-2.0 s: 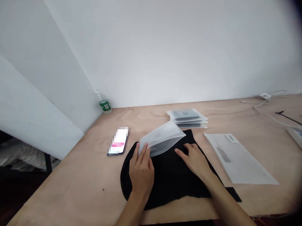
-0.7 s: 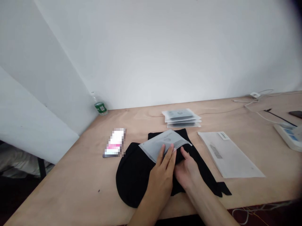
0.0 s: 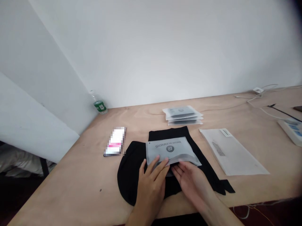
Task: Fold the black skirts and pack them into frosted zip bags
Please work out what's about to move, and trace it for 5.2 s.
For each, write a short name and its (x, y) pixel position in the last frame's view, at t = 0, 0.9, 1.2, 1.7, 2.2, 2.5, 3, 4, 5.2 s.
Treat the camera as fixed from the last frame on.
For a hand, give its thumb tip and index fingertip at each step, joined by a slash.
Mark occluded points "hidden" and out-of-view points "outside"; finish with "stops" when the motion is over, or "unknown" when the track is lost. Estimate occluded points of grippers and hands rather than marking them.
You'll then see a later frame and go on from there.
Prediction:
frosted zip bag with logo: (172, 154) (172, 157) (171, 156) (166, 159) (166, 160) (166, 159) (166, 159) (180, 102) (183, 109)
folded black skirt: (172, 155) (172, 157) (171, 157) (166, 158) (166, 160) (166, 160) (166, 160) (182, 103) hidden
black skirt: (168, 176) (168, 176) (168, 176) (168, 176) (168, 176) (168, 176) (168, 176) (168, 176) (169, 164)
left hand: (163, 174)/(172, 169) (142, 173)/(149, 172) (145, 170)/(150, 173) (136, 173)/(141, 177) (175, 168)/(166, 147) (173, 168)/(164, 146) (163, 164)/(156, 145) (141, 144)/(145, 138) (152, 130)/(150, 129)
right hand: (180, 162)/(178, 156) (156, 169)/(154, 157) (152, 177)/(150, 179) (199, 175)/(194, 178) (168, 159)/(168, 145) (167, 160)/(168, 145) (166, 164)/(166, 148) (197, 94)/(192, 93) (187, 128)/(187, 128)

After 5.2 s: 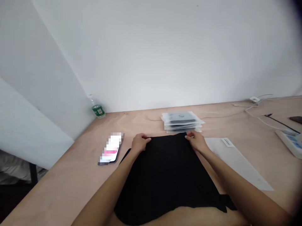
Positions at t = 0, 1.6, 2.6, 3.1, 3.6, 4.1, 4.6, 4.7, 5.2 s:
black skirt: (168, 176) (165, 177) (160, 165) (162, 164) (175, 161) (177, 162) (166, 168) (169, 164) (171, 167)
left hand: (150, 137)/(149, 136) (123, 215)/(128, 208) (122, 168)/(119, 162) (122, 171)/(119, 176) (161, 178)/(165, 176) (157, 170)/(146, 161) (154, 173)/(147, 159) (170, 182)/(176, 168) (174, 186)/(183, 183)
right hand: (187, 136)/(186, 135) (223, 188)/(218, 188) (197, 167)/(195, 159) (152, 197)/(149, 174) (174, 176)/(161, 164) (179, 174)/(170, 166) (188, 181)/(180, 176) (190, 176)/(184, 170) (193, 172)/(192, 163)

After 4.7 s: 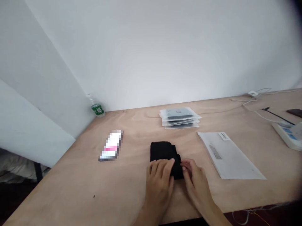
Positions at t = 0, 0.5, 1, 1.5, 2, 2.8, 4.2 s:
black skirt: (165, 158) (168, 160) (169, 161) (165, 162) (165, 165) (160, 157) (153, 152)
frosted zip bag with barcode label: (228, 156) (228, 156) (190, 142) (144, 135) (141, 139) (139, 137) (149, 153)
left hand: (166, 174)/(171, 161) (170, 178)/(178, 174) (168, 172)/(171, 162) (137, 151)/(142, 143) (138, 153)/(143, 145) (139, 154)/(145, 142) (148, 178)/(158, 163)
right hand: (185, 168)/(180, 163) (188, 164)/(188, 156) (196, 164)/(187, 152) (174, 153)/(177, 144) (167, 156)/(172, 146) (162, 148)/(161, 146) (160, 145)/(155, 146)

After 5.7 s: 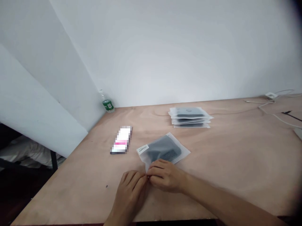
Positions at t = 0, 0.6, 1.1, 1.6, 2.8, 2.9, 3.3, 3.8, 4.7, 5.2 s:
black skirt: (163, 153) (163, 159) (173, 162) (171, 162) (187, 110) stops
frosted zip bag with barcode label: (163, 153) (162, 160) (170, 162) (170, 164) (188, 111) stops
left hand: (144, 181)/(150, 181) (139, 181)/(144, 187) (178, 181)/(169, 152) (180, 176)/(169, 151) (158, 145)/(160, 142) (159, 146)/(160, 142) (158, 147)/(161, 144) (166, 155)/(171, 152) (167, 157)/(174, 153) (168, 157)/(173, 153)
right hand: (151, 180)/(153, 183) (187, 165)/(182, 167) (180, 169)/(176, 151) (171, 165)/(169, 149) (192, 119)/(180, 111) (192, 119)/(180, 111) (189, 125)/(178, 119) (174, 154)/(165, 148) (173, 152)/(165, 150) (199, 119)/(197, 121)

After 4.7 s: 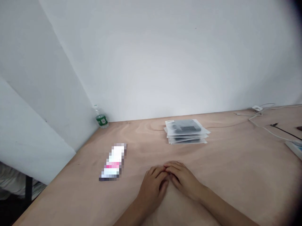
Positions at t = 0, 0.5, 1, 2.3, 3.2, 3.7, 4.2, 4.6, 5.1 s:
black skirt: (185, 126) (185, 126) (185, 128) (167, 184) (190, 191) (179, 190) (168, 178) (170, 185) (170, 184)
frosted zip bag with barcode label: (185, 127) (185, 127) (186, 129) (169, 184) (190, 192) (189, 195) (230, 177) (251, 184) (251, 184)
left hand: (166, 182)/(173, 177) (167, 182)/(173, 177) (166, 178)/(168, 174) (148, 161)/(143, 170) (175, 185)/(173, 180) (169, 184)/(168, 180) (151, 182)/(156, 174) (154, 207)/(154, 193) (153, 208)/(155, 205)
right hand: (172, 176)/(163, 173) (196, 136)/(194, 138) (198, 134)/(199, 135) (186, 156)/(190, 162) (200, 179)/(194, 166) (203, 179)/(203, 170) (237, 173)/(237, 162) (224, 192)/(218, 175) (189, 185)/(183, 166)

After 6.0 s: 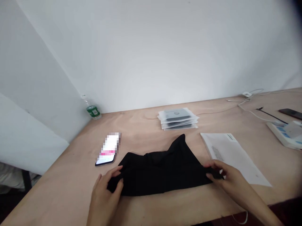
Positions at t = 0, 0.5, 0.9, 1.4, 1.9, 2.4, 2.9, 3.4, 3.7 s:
black skirt: (164, 171) (164, 187) (166, 187) (165, 184) stops
left hand: (121, 180)/(121, 169) (130, 209)/(134, 186) (152, 183)/(155, 170) (154, 161)/(151, 146) (161, 159)/(155, 147) (152, 151)/(147, 142) (162, 172)/(157, 153) unknown
right hand: (211, 174)/(206, 168) (211, 186)/(203, 179) (190, 169)/(182, 158) (180, 147)/(175, 139) (162, 153)/(168, 141) (169, 146)/(172, 136) (171, 169)/(172, 148) (200, 206)/(189, 176) (203, 209)/(190, 179)

